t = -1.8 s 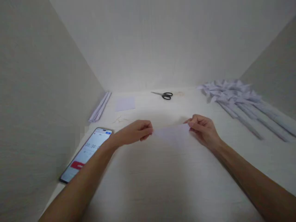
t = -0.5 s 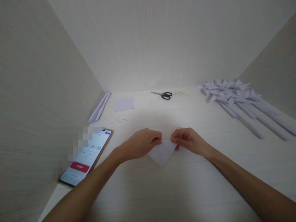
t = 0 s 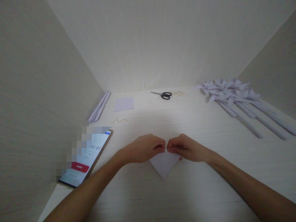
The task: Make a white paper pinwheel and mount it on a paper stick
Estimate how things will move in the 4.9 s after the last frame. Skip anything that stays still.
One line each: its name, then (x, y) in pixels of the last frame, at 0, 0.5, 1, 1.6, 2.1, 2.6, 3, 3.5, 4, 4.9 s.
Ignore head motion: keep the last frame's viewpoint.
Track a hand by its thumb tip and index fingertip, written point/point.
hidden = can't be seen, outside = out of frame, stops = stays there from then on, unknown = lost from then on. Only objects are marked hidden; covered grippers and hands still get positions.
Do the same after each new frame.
white paper square: (165, 162) (166, 162) (149, 140) (169, 140) (167, 131) (156, 130) (158, 131) (161, 130) (161, 131) (151, 123)
black-handled scissors: (161, 94) (161, 94) (161, 94) (161, 94) (161, 94) (161, 94) (161, 94) (161, 96) (167, 95) (180, 132)
left hand: (164, 148)/(160, 155) (164, 148)/(160, 154) (144, 134)/(137, 139) (143, 128)/(135, 134) (166, 122)/(165, 132) (160, 128)/(160, 132) (163, 132)/(162, 134) (165, 137)/(166, 138) (165, 136)/(164, 137) (156, 125)/(157, 122)
right hand: (169, 151)/(170, 157) (167, 150)/(167, 156) (183, 128)/(189, 136) (179, 135)/(184, 140) (174, 130)/(174, 134) (171, 136)/(170, 132) (171, 100)/(171, 102) (166, 97)/(167, 98) (169, 99)/(168, 92) (187, 138)/(179, 135)

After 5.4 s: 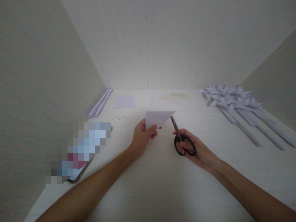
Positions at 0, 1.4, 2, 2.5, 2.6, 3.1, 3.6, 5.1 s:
black-handled scissors: (179, 135) (174, 145) (174, 145) (175, 144) (175, 144) (174, 145) (174, 144) (176, 140)
right hand: (180, 142)/(174, 134) (175, 150)/(171, 145) (176, 149)/(170, 144) (177, 149)/(171, 145) (177, 149)/(171, 144) (175, 150)/(171, 145) (175, 150)/(170, 145) (178, 147)/(172, 142)

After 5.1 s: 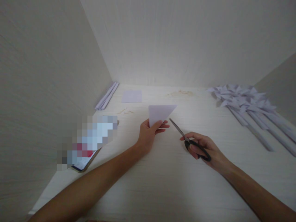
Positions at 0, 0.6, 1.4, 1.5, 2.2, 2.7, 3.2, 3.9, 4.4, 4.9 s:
white paper square: (159, 113) (158, 114) (153, 111) (153, 111) (157, 110) (179, 127) (175, 127) (171, 128) (168, 124) (172, 128)
black-handled scissors: (186, 138) (194, 106) (175, 91) stops
left hand: (163, 121)/(163, 120) (163, 121)/(163, 120) (157, 117)/(157, 119) (157, 117)/(158, 119) (158, 116)/(160, 119) (177, 137)/(180, 132) (167, 124)/(174, 138) (165, 122)/(165, 129) (163, 119)/(163, 123) (166, 123)/(166, 128)
right hand: (188, 145)/(180, 140) (193, 112)/(190, 107) (178, 95)/(176, 93) (178, 94)/(176, 93) (175, 98)/(172, 97) (191, 120)/(185, 123) (189, 121)/(183, 115) (174, 136)/(175, 124) (175, 133)/(178, 127) (184, 125)/(182, 126)

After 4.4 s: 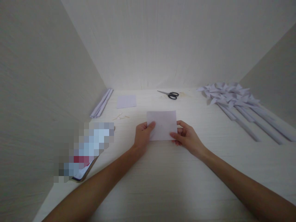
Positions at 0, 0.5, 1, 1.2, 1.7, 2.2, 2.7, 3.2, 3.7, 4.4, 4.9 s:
white paper square: (162, 126) (166, 129) (168, 130) (168, 130) (169, 130) (161, 125) (162, 126) (162, 126) (162, 126) (163, 120) (152, 102)
black-handled scissors: (169, 94) (169, 94) (169, 94) (169, 94) (169, 94) (169, 94) (169, 94) (169, 95) (193, 97) (201, 124) (190, 129)
left hand: (156, 122)/(158, 125) (160, 125)/(161, 129) (162, 127)/(164, 131) (162, 127)/(164, 131) (163, 126)/(163, 133) (155, 122)/(157, 128) (156, 121)/(157, 130) (157, 122)/(157, 130) (157, 123)/(157, 129) (159, 117)/(159, 118) (148, 99)/(149, 100)
right hand: (169, 134)/(171, 128) (176, 125)/(175, 126) (180, 120)/(180, 125) (180, 120)/(180, 125) (180, 118)/(184, 126) (177, 95)/(176, 95) (173, 96)/(174, 96) (170, 97)/(171, 95) (181, 103)/(185, 106) (186, 133)/(188, 136) (187, 139)/(187, 153)

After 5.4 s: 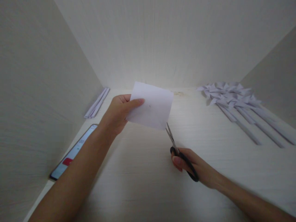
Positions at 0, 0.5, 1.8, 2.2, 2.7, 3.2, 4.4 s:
white paper square: (150, 106) (152, 108) (155, 110) stops
left hand: (145, 101)/(145, 103) (147, 103)/(147, 104) (149, 105)/(150, 106) stops

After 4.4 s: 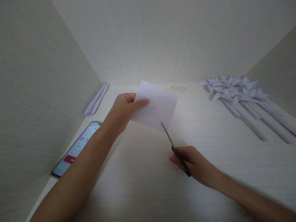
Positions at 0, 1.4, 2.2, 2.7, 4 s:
white paper square: (154, 107) (154, 106) (155, 106) (159, 110) (161, 112)
left hand: (149, 101)/(150, 103) (149, 101)/(151, 101) (150, 100)/(152, 100) (155, 104)/(156, 105) (158, 107)/(158, 108)

